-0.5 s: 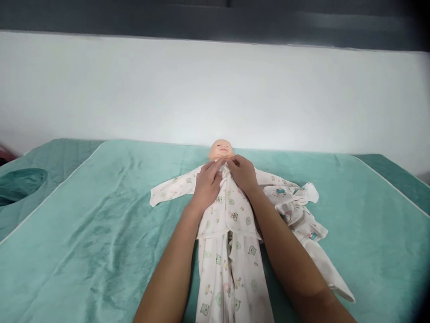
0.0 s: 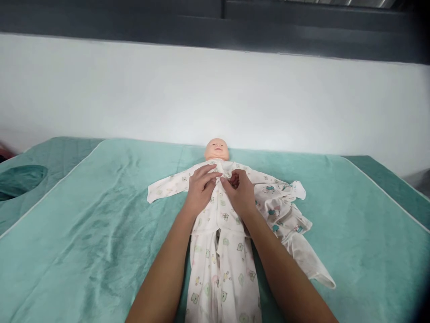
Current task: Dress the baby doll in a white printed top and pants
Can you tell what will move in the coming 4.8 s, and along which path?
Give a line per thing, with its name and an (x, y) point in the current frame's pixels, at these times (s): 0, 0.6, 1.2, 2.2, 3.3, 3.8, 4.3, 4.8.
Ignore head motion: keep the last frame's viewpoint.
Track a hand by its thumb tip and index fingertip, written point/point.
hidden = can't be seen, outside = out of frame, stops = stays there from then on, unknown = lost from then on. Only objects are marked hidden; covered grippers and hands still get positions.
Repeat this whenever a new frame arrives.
cream top with pale print: (220, 202) (222, 200) (223, 199) (221, 199) (221, 197) (220, 196) (212, 196) (217, 196)
left hand: (213, 179)/(223, 175) (213, 179)/(224, 175) (213, 180)/(225, 174) (213, 181)/(222, 178) (218, 189)/(223, 188) (217, 187)/(225, 188) (204, 184)/(205, 186) (219, 184)/(216, 184)
right hand: (223, 179)/(231, 176) (226, 179)/(230, 186) (230, 177)/(231, 182) (226, 176)/(225, 180) (227, 193)/(238, 199) (230, 187)/(231, 194) (234, 177)/(238, 183) (238, 169)/(238, 169)

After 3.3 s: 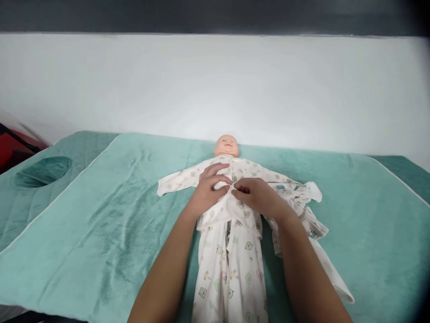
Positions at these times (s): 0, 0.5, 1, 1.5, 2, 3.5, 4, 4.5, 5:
baby doll: (229, 178) (229, 178) (229, 178) (229, 178) (229, 178) (229, 178) (227, 177) (244, 177) (235, 179)
cream top with pale print: (230, 196) (229, 194) (221, 194) (225, 194) (194, 189) (195, 195) (194, 194) (202, 197) (196, 199)
left hand: (226, 186)/(232, 186) (226, 185)/(234, 185) (213, 181)/(213, 182) (228, 181)/(225, 182) (178, 166)/(176, 171) (190, 171)/(195, 165) (189, 170)/(194, 169) (182, 178)/(193, 168) (190, 177)/(190, 169)
right hand: (236, 191)/(248, 199) (239, 185)/(240, 193) (245, 175)/(248, 181) (249, 166)/(249, 166) (274, 187)/(279, 179) (197, 174)/(197, 170) (193, 177)/(194, 171) (213, 166)/(215, 158) (203, 172)/(204, 166)

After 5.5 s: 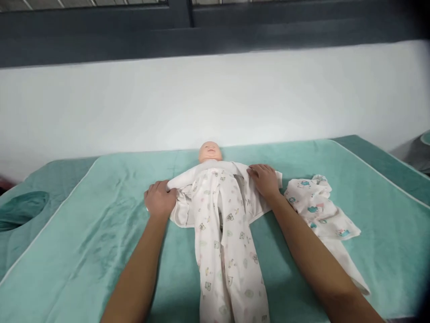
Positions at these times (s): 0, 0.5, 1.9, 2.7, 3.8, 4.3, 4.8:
cream top with pale print: (187, 205) (249, 191) (250, 190) (250, 197) stops
cream pants with pale print: (226, 242) (226, 242) (226, 242) (221, 238) (220, 246) (217, 248) (216, 256)
left hand: (171, 189)/(170, 183) (213, 178)/(218, 170) (223, 170)/(223, 165) (195, 209)/(191, 200) (198, 214)/(190, 211) (192, 205)/(192, 203) (190, 213)/(189, 215)
right hand: (249, 172)/(248, 168) (253, 165)/(250, 167) (267, 158)/(262, 159) (225, 193)/(230, 185) (230, 192)/(237, 190) (232, 197)/(235, 199) (236, 244)/(233, 225)

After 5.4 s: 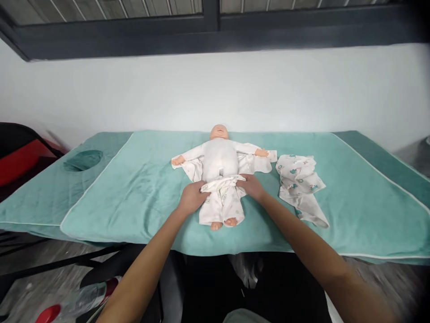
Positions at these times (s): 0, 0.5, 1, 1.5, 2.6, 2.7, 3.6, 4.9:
baby doll: (220, 157) (220, 157) (220, 157) (220, 157) (221, 159) (221, 159) (205, 150) (158, 149)
cream top with pale print: (250, 163) (250, 163) (250, 163) (250, 163) (250, 163) (250, 163) (250, 163) (226, 163)
cream pants with pale print: (222, 201) (223, 208) (227, 240) outside (191, 206) (191, 206) (184, 220) (192, 207)
left hand: (207, 190)/(204, 192) (212, 204)/(209, 207) (218, 246)/(221, 231) outside/(162, 291) (185, 194)/(178, 182) (188, 191)/(183, 178) (190, 160)/(199, 163) (190, 184)/(200, 181)
right hand: (235, 182)/(235, 185) (232, 205)/(236, 203) (238, 246)/(239, 233) (295, 219)/(279, 182) unknown

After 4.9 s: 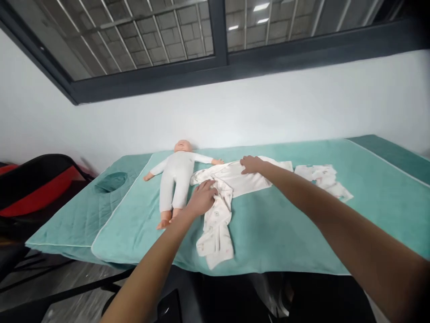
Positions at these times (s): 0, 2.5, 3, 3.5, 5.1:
white top with teal print: (326, 180) (326, 180) (326, 180) (324, 194) hidden
white pants with teal print: (316, 173) (316, 173) (316, 173) (317, 179) (266, 195)
right hand: (243, 174)/(243, 166) (239, 206)/(237, 204) (310, 201)/(305, 198) (324, 184)/(326, 192) (286, 187)/(282, 190)

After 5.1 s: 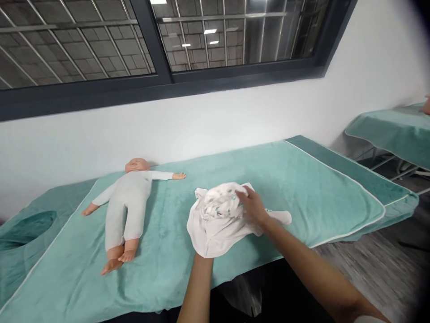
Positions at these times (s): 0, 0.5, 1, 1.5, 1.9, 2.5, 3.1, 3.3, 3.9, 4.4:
white top with teal print: hidden hidden (220, 243) (225, 211) (216, 213) (220, 215) (215, 202) (211, 202) (209, 200) (205, 198)
white pants with teal print: (224, 203) (260, 199) (292, 195) stops

